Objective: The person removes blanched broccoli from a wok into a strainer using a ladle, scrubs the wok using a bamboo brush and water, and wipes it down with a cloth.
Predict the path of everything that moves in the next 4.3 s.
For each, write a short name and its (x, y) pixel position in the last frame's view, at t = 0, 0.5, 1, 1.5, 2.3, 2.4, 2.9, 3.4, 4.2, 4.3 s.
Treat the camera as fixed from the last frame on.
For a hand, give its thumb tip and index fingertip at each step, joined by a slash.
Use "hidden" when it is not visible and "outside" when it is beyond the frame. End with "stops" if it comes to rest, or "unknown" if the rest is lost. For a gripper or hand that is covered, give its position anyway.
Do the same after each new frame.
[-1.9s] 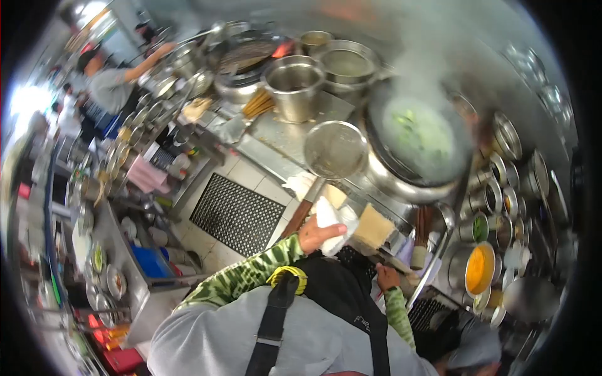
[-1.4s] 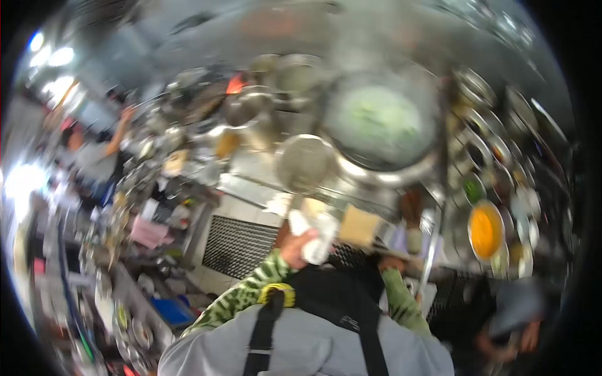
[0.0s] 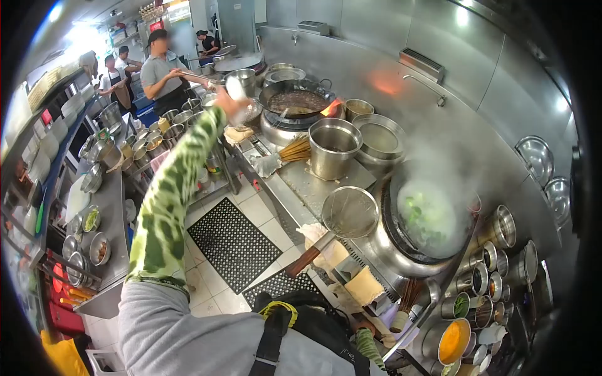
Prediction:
white cloth: (236, 91) (300, 241) (320, 276) (324, 280) (335, 285) (338, 283) (392, 245) (402, 234) (328, 285) (329, 288)
long steel ladle: (414, 327) (414, 327) (414, 327) (414, 327) (414, 327) (414, 327) (414, 334) (446, 301) (441, 263) (441, 263)
left hand: (247, 103)/(230, 97) (305, 247)/(309, 236) (324, 286)/(331, 275) (329, 290)/(336, 282) (339, 293)/(345, 282) (340, 287)/(348, 281) (398, 224)/(399, 242) (413, 224)/(409, 238) (336, 288)/(338, 285) (337, 291)/(340, 285)
right hand: (376, 312)/(383, 310) (374, 314)/(381, 312) (371, 319)/(378, 318) (367, 322)/(375, 320) (352, 321)/(357, 318) (354, 321)/(359, 314) (380, 360)/(392, 357) (412, 341)/(422, 336) (351, 336)/(349, 341) (356, 332)/(353, 336)

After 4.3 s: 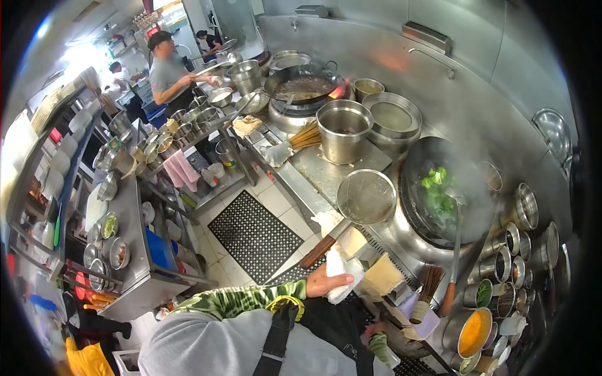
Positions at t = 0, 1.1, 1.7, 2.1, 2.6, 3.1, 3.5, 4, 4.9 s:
white cloth: (343, 276) (347, 272) (346, 270) (345, 269) (344, 271) (344, 270) (341, 267) stops
left hand: (351, 279)/(355, 274) (354, 275)/(356, 271) (354, 273)/(357, 267) (353, 273)/(355, 269) (352, 273)/(355, 268) (352, 273)/(354, 267) (349, 271)/(351, 267) stops
right hand: (377, 319)/(374, 324) (397, 301)/(398, 301) (400, 298)/(399, 298) (399, 296)/(398, 297) (375, 301)/(374, 303) (370, 294)/(366, 302) (370, 295)/(365, 303) (368, 298)/(369, 305) (375, 313)/(387, 315)

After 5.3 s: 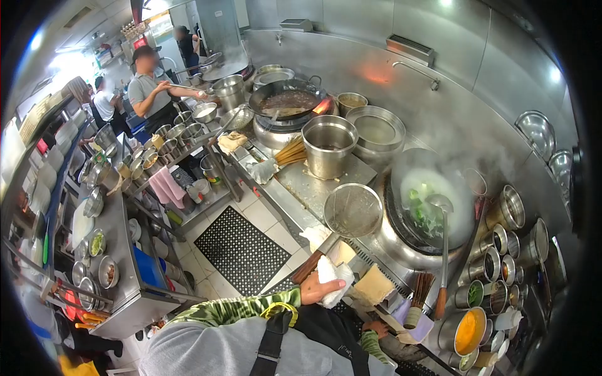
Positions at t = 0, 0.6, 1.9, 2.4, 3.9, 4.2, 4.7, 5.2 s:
white cloth: (334, 280) (334, 280) (382, 251) (409, 231) (370, 266) stops
long steel ladle: (445, 252) (445, 252) (451, 252) (459, 249) (458, 262) (446, 260) (406, 244) (414, 249)
black steel wok: (432, 199) (432, 199) (432, 199) (435, 204) (429, 221) (429, 223) (430, 222) (430, 217)
broccoli florets: (422, 207) (422, 207) (422, 207) (422, 207) (396, 218) (391, 215) (385, 214) (381, 214)
left hand: (341, 282)/(342, 282) (341, 284)/(342, 281) (389, 239)/(393, 248) (421, 219)/(416, 228) (379, 260)/(380, 264) stops
right hand: (369, 322)/(382, 324) (354, 305)/(360, 305) (433, 294)/(441, 282) (441, 302)/(455, 286) (422, 306)/(445, 289) (420, 292)/(439, 274) (392, 280)/(405, 258) (393, 279)/(407, 258)

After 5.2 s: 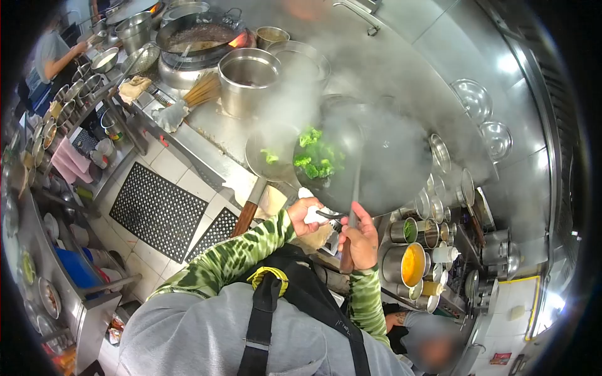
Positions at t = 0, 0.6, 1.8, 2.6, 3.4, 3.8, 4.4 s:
white cloth: (311, 210) (313, 210) (314, 209) (317, 201) (317, 207) (316, 208) (338, 174)
long steel ladle: (356, 193) (359, 196) (332, 188) (333, 195) (354, 193) (374, 183) (449, 188)
black steel wok: (362, 157) (364, 156) (367, 156) (368, 153) (365, 151) (358, 140) (365, 143)
broccoli florets: (313, 155) (307, 156) (293, 152) (285, 152) (276, 159) stops
left hand: (320, 204)/(325, 210) (322, 203)/(327, 210) (323, 204)/(326, 209) (331, 197)/(338, 207) (324, 201)/(333, 207) (320, 200)/(333, 206) (348, 172)/(348, 176)
right hand: (345, 228)/(354, 204) (343, 238)/(349, 215) (328, 231)/(331, 211) (326, 235)/(328, 218) (332, 239)/(337, 224) (339, 235)/(351, 219) (431, 209)/(442, 200)

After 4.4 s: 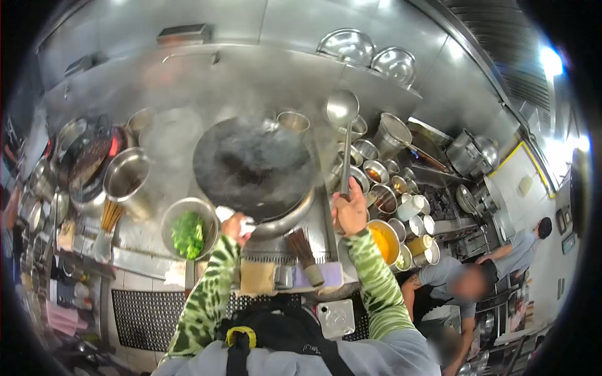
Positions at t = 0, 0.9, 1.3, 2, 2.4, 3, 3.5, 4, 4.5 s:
white cloth: (235, 220) (241, 218) (233, 242) (222, 270) stops
long steel ladle: (346, 160) (361, 136) (320, 150) (308, 193) (311, 219) (387, 167) (383, 162) (385, 159) (383, 167)
left hand: (242, 213)/(246, 216) (249, 216)/(250, 215) (239, 235)/(241, 239) (223, 284)/(211, 259) (224, 281)/(214, 261) (211, 277)/(202, 263) (236, 270)/(228, 258) (230, 274)/(224, 259) (237, 270)/(232, 255)
right hand: (337, 196)/(349, 176) (363, 150)/(362, 144) (332, 186)/(331, 167) (304, 231)/(307, 210) (311, 258)/(312, 236) (380, 187)/(380, 179) (383, 165)/(383, 168) (402, 158)/(397, 161) (406, 179)/(398, 180)

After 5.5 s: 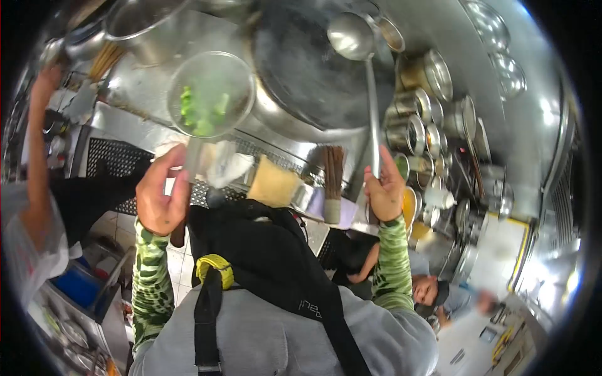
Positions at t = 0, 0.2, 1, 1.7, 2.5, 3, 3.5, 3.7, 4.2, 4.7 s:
long steel ladle: (373, 113) (362, 63) outside (336, 131) (427, 272) (407, 285) (411, 285) (412, 282) stops
small white paper slip: (172, 181) (157, 185) (125, 183) hidden hidden hidden hidden hidden hidden hidden
left hand: (181, 171)/(179, 147) (165, 175)/(164, 155) (132, 200)/(129, 183) (298, 140)/(312, 116) (397, 232)/(403, 227) (417, 258)/(416, 256) (417, 246)/(418, 243) (418, 245)/(419, 242) (419, 248)/(420, 244) (423, 251)/(425, 247)
right hand: (371, 170)/(382, 145) (356, 116)/(369, 86) outside (309, 193)/(332, 177) (396, 310)/(405, 293) (390, 296)/(397, 293) (387, 295)/(398, 296) (388, 295)/(398, 294) stops

